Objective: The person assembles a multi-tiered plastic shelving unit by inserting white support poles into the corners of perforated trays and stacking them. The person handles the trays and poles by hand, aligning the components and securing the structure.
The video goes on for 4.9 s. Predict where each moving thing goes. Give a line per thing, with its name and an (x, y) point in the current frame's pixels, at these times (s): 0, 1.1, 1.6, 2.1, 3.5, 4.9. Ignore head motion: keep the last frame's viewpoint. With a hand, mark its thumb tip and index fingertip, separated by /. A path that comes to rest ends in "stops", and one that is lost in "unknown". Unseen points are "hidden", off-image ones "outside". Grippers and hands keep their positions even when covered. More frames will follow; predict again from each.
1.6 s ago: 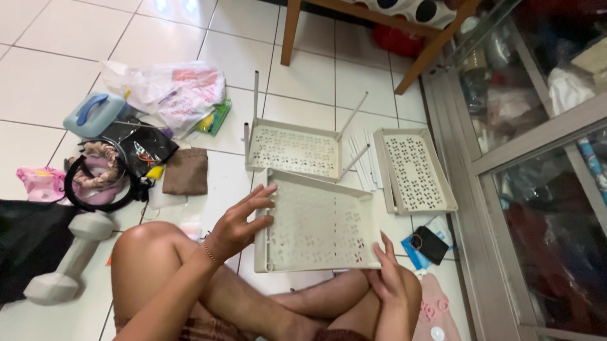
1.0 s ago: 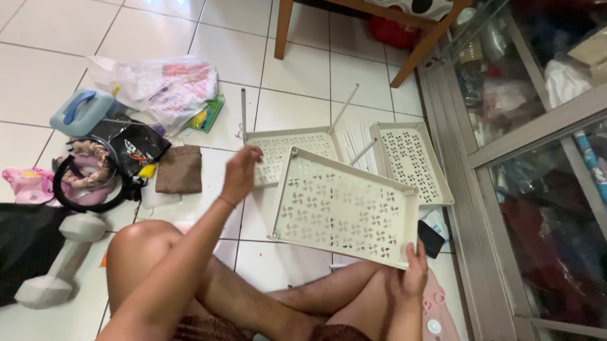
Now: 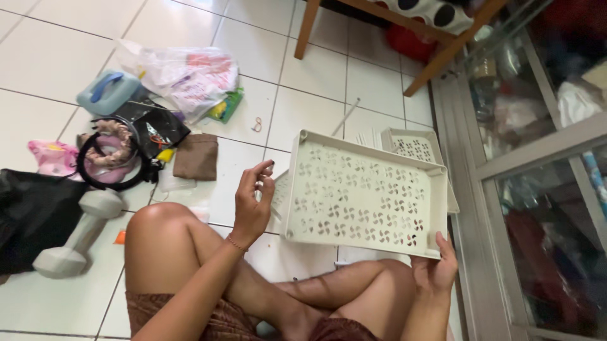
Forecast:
cream perforated plastic tray: (367, 196) (351, 152) (344, 152) (344, 154) (347, 155) (357, 160)
perforated tray with four corner poles: (308, 196) (302, 199) (302, 197) (302, 201) (313, 189) (333, 197)
left hand: (270, 178)/(270, 163) (261, 172)/(269, 161) (264, 163)/(278, 167) (275, 161)/(278, 164) (331, 213)/(329, 217) (276, 156)/(273, 147)
right hand: (441, 233)/(431, 216) (369, 180)/(396, 154) (362, 178)/(387, 156) (360, 177)/(387, 157) (360, 180)/(390, 165) (365, 229)/(345, 219)

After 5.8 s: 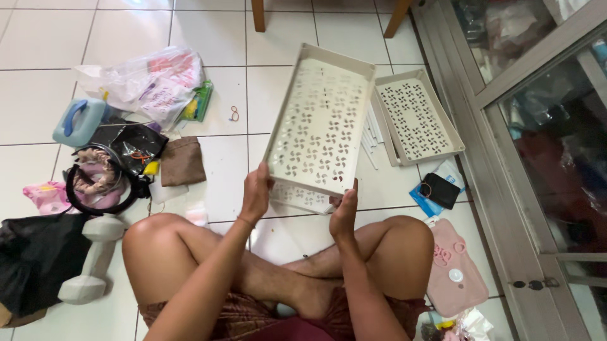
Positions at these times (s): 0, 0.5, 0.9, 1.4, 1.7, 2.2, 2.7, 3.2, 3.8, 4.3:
cream perforated plastic tray: (321, 121) (304, 117) (301, 117) (302, 117) (300, 121) (305, 121) (304, 127) (310, 131) (294, 124) (266, 121)
perforated tray with four corner poles: (311, 166) (301, 161) (300, 161) (301, 161) (299, 163) (302, 163) (299, 163) (306, 172) (296, 168) (280, 169)
left hand: (262, 165)/(271, 183) (264, 174)/(266, 165) (260, 172)/(269, 168) (264, 179)/(262, 168) (265, 179)/(261, 166) (261, 174)/(269, 178) (264, 181)/(261, 170) (236, 168)/(215, 156) (241, 159)/(224, 136) (258, 185)/(239, 160)
right hand: (352, 188)/(338, 176) (349, 175)/(337, 168) (346, 175)/(337, 166) (348, 177)/(338, 170) (346, 179)/(336, 172) (354, 186)/(342, 179) (348, 186)/(339, 172) (296, 216)/(302, 202) (339, 197)/(344, 181) (355, 153)/(339, 149)

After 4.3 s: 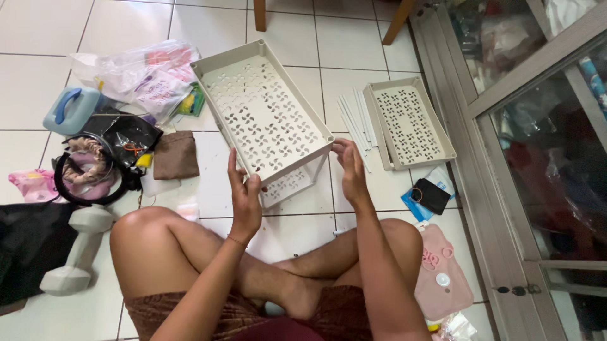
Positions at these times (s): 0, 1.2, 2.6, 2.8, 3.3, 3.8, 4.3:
cream perforated plastic tray: (263, 112) (284, 101) (281, 99) (281, 100) (282, 94) (283, 101) (285, 103)
perforated tray with four corner poles: (275, 161) (285, 149) (282, 146) (281, 148) (283, 143) (283, 148) (284, 148)
left hand: (253, 176)/(234, 151) (243, 149)/(251, 164) (242, 152)/(252, 152) (242, 154)/(253, 151) (244, 152)/(250, 165) (248, 151)/(254, 162) (248, 154)/(258, 156)
right hand: (351, 148)/(336, 143) (334, 149)/(323, 153) (333, 156)/(317, 158) (332, 155)/(318, 161) stops

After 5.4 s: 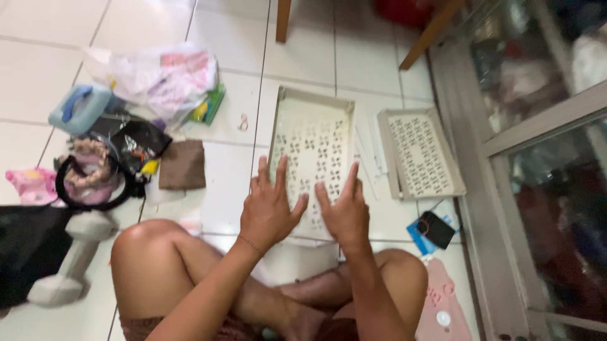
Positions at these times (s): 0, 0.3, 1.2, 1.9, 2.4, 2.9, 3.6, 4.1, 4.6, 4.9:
cream perforated plastic tray: (309, 161) (307, 165) (306, 170) (311, 176) (314, 175) (321, 195) (274, 147) (287, 162) (309, 190) (303, 194)
perforated tray with four corner poles: (303, 201) (303, 201) (303, 201) (303, 201) (303, 201) (321, 191) (343, 179) (368, 123) (313, 151) (306, 155)
left hand: (306, 196)/(282, 154) (308, 173)/(283, 128) (298, 125)/(280, 89) (301, 140)/(290, 103) (310, 171)/(311, 145) (357, 283)/(347, 250) (312, 194)/(291, 203) (249, 196)/(252, 200) (254, 184)/(249, 174) (295, 159)/(275, 128)
right hand: (319, 185)/(359, 162) (326, 162)/(364, 139) (328, 128)/(354, 100) (327, 136)/(355, 110) (313, 231)/(312, 217) (363, 233)/(358, 230) (362, 219)/(361, 215) (361, 188)/(379, 168) (306, 223)/(306, 204) (315, 193)/(331, 165)

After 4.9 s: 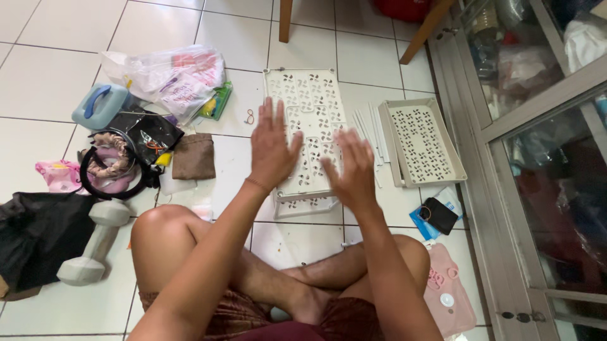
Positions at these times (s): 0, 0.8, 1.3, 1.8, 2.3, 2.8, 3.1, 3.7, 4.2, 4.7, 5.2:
cream perforated plastic tray: (305, 169) hidden hidden hidden hidden hidden (313, 137) (305, 120) (320, 152) (313, 151) (317, 141)
perforated tray with four corner poles: (308, 133) (301, 139) (300, 139) (298, 135) (304, 130) (303, 144) (284, 152) (301, 182) (310, 182) (303, 183) (304, 173)
left hand: (298, 137)/(278, 108) (275, 79)/(271, 73) (254, 67)/(225, 42) (318, 124)/(315, 99) (290, 83)/(275, 56) (280, 95)/(264, 75) (236, 90)/(230, 92) (218, 124)/(228, 154) (248, 151)/(236, 139) (283, 132)/(263, 92) (271, 128)/(257, 88)
right hand: (317, 167)/(332, 140) (322, 166)/(334, 133) (331, 151)/(342, 128) (318, 157)/(334, 134) (330, 153)/(347, 143) (340, 158)/(331, 160) (331, 173)/(329, 168) (325, 212)/(323, 203) (321, 227)/(319, 221) (354, 139)/(391, 120) (400, 143)/(392, 144)

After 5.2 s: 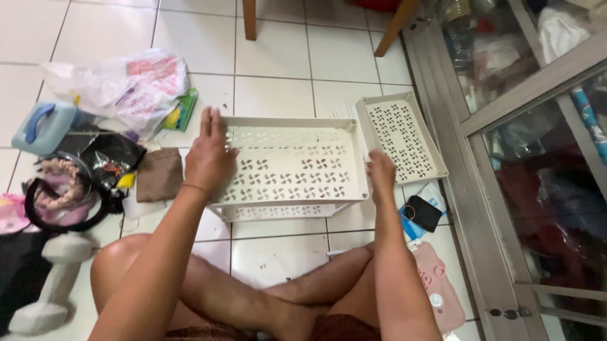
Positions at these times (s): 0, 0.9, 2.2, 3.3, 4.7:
cream perforated plastic tray: (289, 161) (276, 170) stops
white support pole: hidden (362, 167) (395, 187) (392, 191) (383, 169)
left hand: (236, 152)/(215, 109) (234, 163)/(212, 116) (353, 217)/(355, 186) (353, 219)/(355, 191) (359, 204)/(365, 173)
right hand: (381, 150)/(373, 150) (364, 192)/(367, 184) (371, 177)/(366, 201) (390, 165)/(373, 186) (350, 199)/(353, 192)

